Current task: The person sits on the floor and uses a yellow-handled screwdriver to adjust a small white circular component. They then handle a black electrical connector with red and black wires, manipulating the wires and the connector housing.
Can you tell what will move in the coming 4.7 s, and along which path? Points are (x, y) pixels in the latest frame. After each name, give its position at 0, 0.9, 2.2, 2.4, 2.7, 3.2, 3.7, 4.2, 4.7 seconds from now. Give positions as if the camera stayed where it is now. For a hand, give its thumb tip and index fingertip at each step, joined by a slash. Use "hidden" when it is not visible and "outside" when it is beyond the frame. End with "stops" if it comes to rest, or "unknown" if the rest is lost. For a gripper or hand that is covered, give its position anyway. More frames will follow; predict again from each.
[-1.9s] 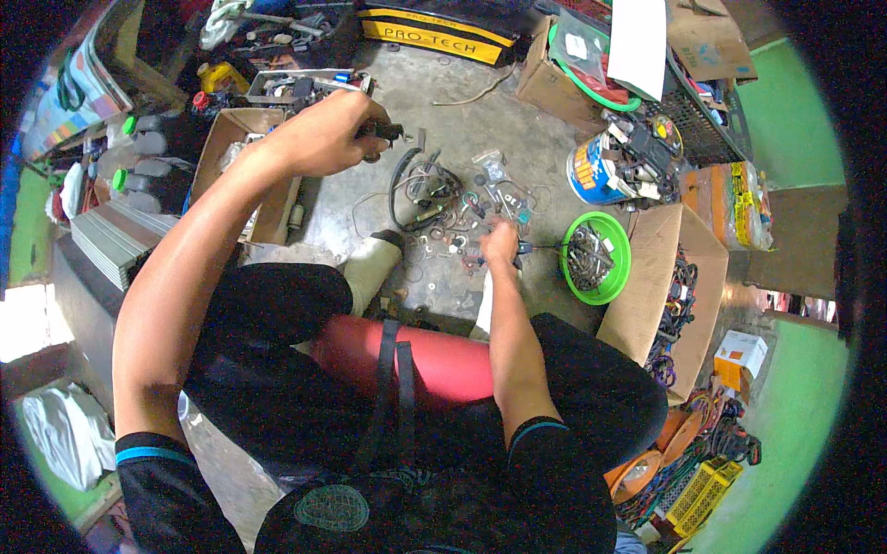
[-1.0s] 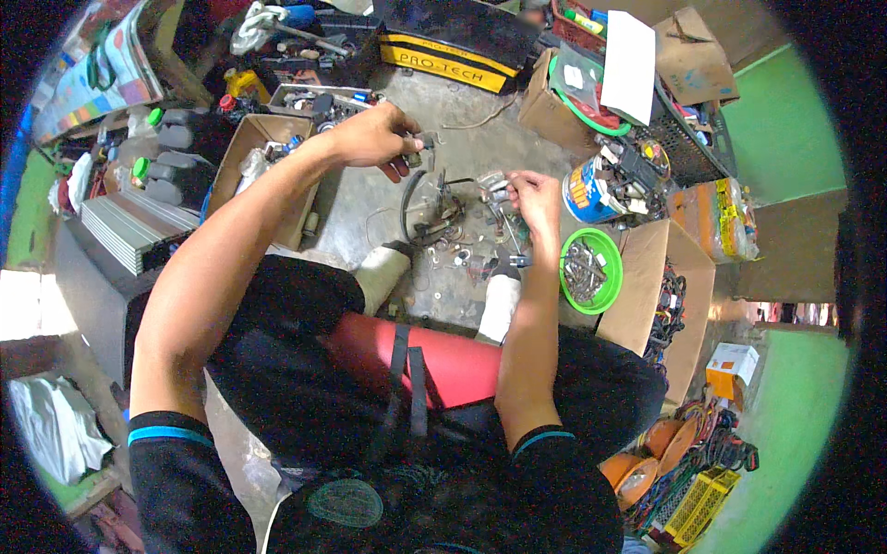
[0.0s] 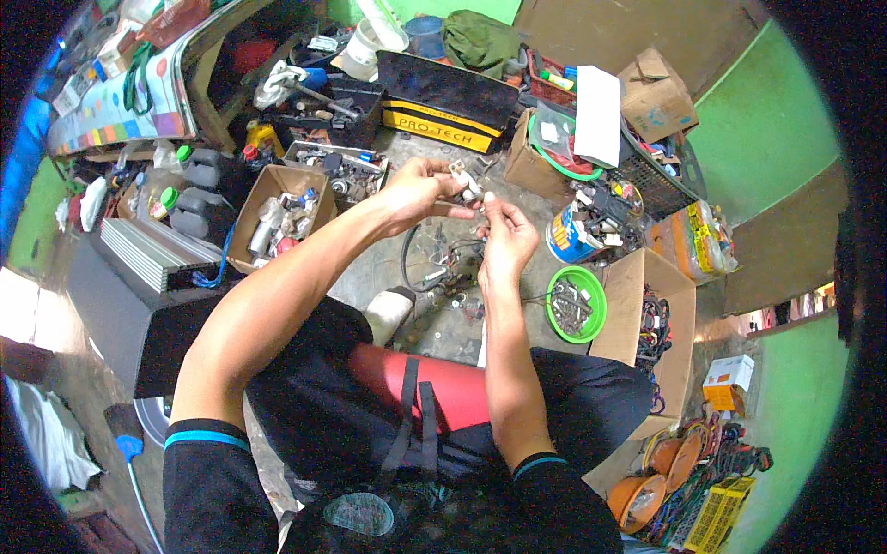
small white and metal component: (466, 183) (403, 168) (413, 180) (413, 184) (398, 191) (401, 188) (462, 199) (465, 205) (502, 204)
left hand: (464, 177)/(471, 181) (410, 190)/(398, 183) (417, 196)/(406, 187) (416, 198)/(405, 189) (403, 201)/(394, 191) (406, 199)/(398, 187) (463, 195)/(460, 194) (471, 201)/(465, 196) (508, 197)/(497, 190)
right hand: (490, 196)/(487, 200) (462, 284)/(464, 277) (561, 303)/(570, 297) (488, 293)/(485, 285) (474, 308)/(478, 304) (563, 291)/(568, 289) (472, 207)/(470, 195) (472, 211)/(469, 204) (511, 207)/(505, 199)

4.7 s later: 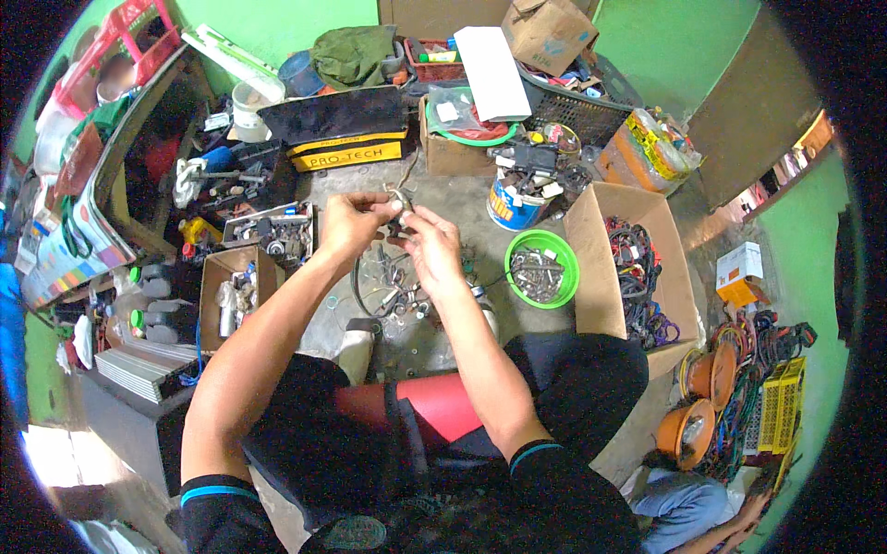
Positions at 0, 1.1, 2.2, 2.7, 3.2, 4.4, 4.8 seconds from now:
small white and metal component: (398, 215) (574, 176) hidden hidden hidden hidden hidden
left hand: (398, 206)/(390, 203) (370, 219)/(367, 208) (361, 225)/(360, 216) (360, 224)/(359, 213) (352, 219)/(350, 212) (398, 311)/(406, 301) (377, 290)/(378, 284)
right hand: (407, 214)/(402, 207) (562, 178)/(570, 180) (567, 192)/(562, 176) (565, 189)/(559, 174) (550, 168)/(546, 166) (442, 278)/(443, 272) (443, 283)/(439, 275)

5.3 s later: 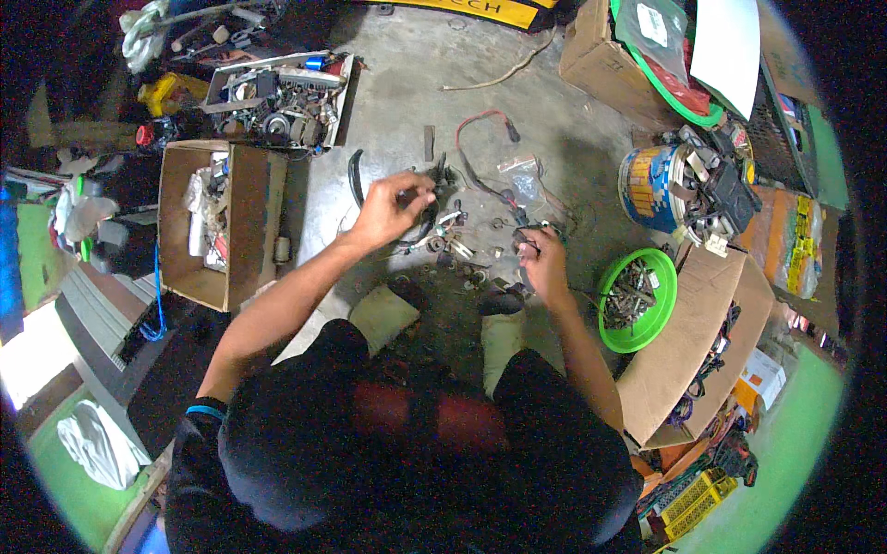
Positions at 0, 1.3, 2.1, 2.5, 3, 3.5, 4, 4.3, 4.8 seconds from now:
black connector with red and black wires: (467, 166) (477, 174) (361, 483) (371, 469) (419, 496) (474, 509) (436, 448) (470, 477) (542, 499)
left hand: (427, 196)/(428, 186) (465, 224)/(472, 226) unknown
right hand: (525, 245)/(524, 233) (494, 242)/(490, 225) outside/(583, 542) (594, 503)/(611, 481) (517, 536)/(523, 523) outside/(416, 547) (497, 522)/(503, 507) (552, 537)/(553, 530) outside

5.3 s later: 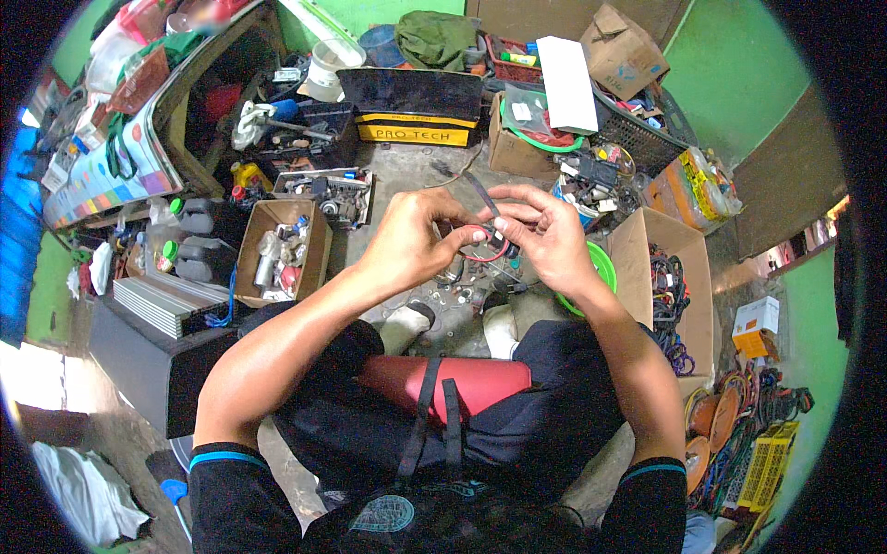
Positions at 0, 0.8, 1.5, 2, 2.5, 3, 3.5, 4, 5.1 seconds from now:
black connector with red and black wires: (488, 235) (514, 243) (491, 246) (495, 232) (492, 215) (486, 213) (495, 219) (479, 218) (491, 204)
left hand: (477, 237)/(470, 229) (488, 249)/(490, 240) (475, 240)/(470, 233) (475, 233)/(462, 223) (470, 213)/(468, 206) (465, 207)/(462, 199) (485, 212)/(475, 202) (473, 203)/(456, 191) (482, 200)/(481, 187)
right hand: (496, 220)/(490, 194) (509, 201)/(515, 180) (489, 229)/(479, 219) (486, 239)/(479, 225) (486, 225)/(488, 187) (488, 215)/(499, 196) (512, 204)/(508, 188) (494, 220)/(489, 200) (503, 201)/(502, 191)

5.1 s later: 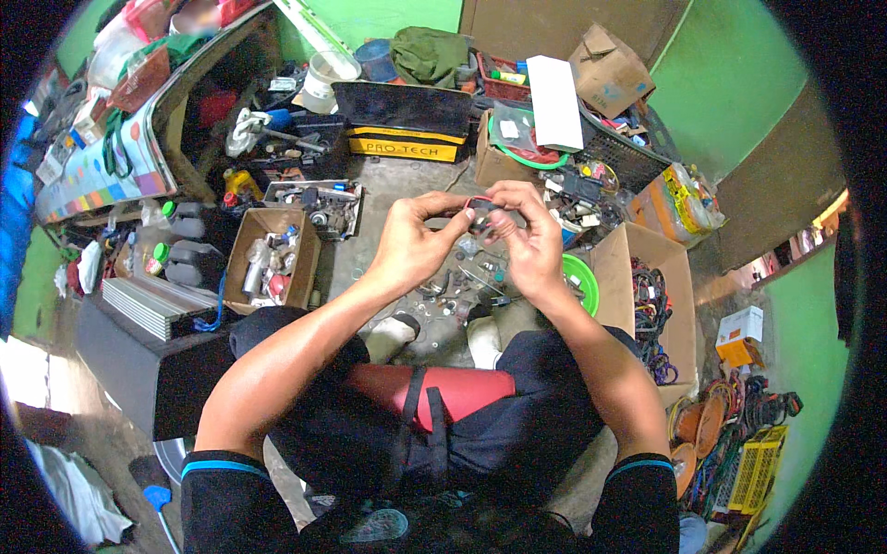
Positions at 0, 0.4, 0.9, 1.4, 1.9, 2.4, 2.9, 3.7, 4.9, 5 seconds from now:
black connector with red and black wires: (481, 216) (473, 214) (467, 208) (463, 201) (463, 198) (464, 185) (460, 193) (477, 202) (472, 234) (478, 235)
left hand: (473, 212)/(472, 200) (453, 205)/(454, 199) (455, 196)/(453, 195) (454, 196)/(451, 187) (450, 187)/(444, 161) (468, 212)/(452, 156) (453, 191)/(454, 168) (451, 193)/(452, 194) (460, 219)/(467, 207) (462, 225)/(473, 211)
right hand: (493, 213)/(492, 204) (499, 224)/(488, 214) (486, 224)/(492, 222) (473, 223)/(487, 230) (474, 228)/(486, 229) (482, 226)/(493, 223) (500, 216)/(490, 213) (546, 181)/(531, 195) (495, 199)/(501, 191) (497, 195)/(506, 180)

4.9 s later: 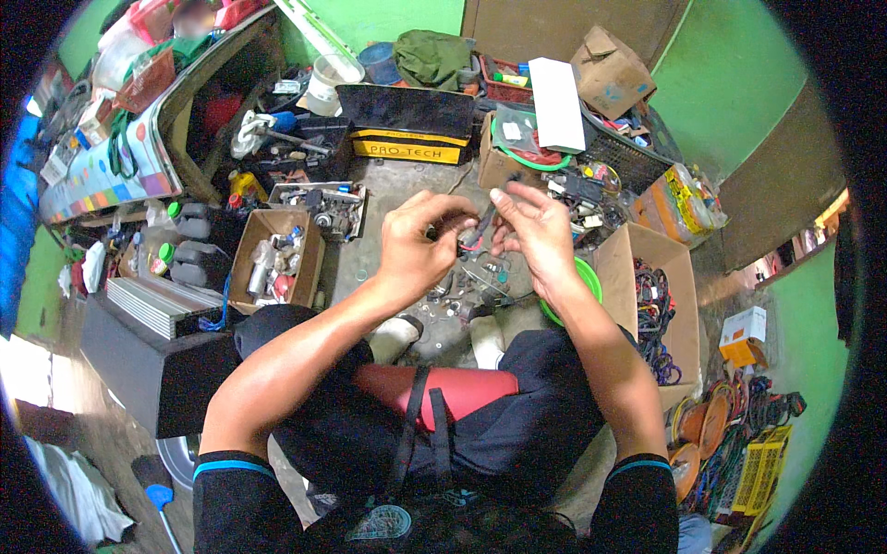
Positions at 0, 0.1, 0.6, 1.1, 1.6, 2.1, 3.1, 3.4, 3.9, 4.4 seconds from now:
black connector with red and black wires: (474, 233) (479, 234) (473, 212) (457, 209) (471, 213) (465, 220) (473, 219) (471, 218) (472, 215) (451, 185)
left hand: (462, 218)/(469, 205) (464, 223)/(475, 209) (462, 214)/(454, 203) (451, 211)/(440, 205) (450, 218)/(450, 204) (451, 212)/(449, 202) (467, 201)/(461, 195) (456, 206)/(443, 222) (464, 217)/(465, 221) (439, 191)/(443, 184)
right hand: (496, 197)/(502, 190) (498, 193)/(507, 179) (475, 217)/(482, 182) (466, 214)/(475, 187) (481, 220)/(476, 199) (469, 222)/(471, 211) (491, 213)/(488, 183) (481, 209)/(484, 187) (487, 197)/(486, 186) (461, 221)/(460, 210)

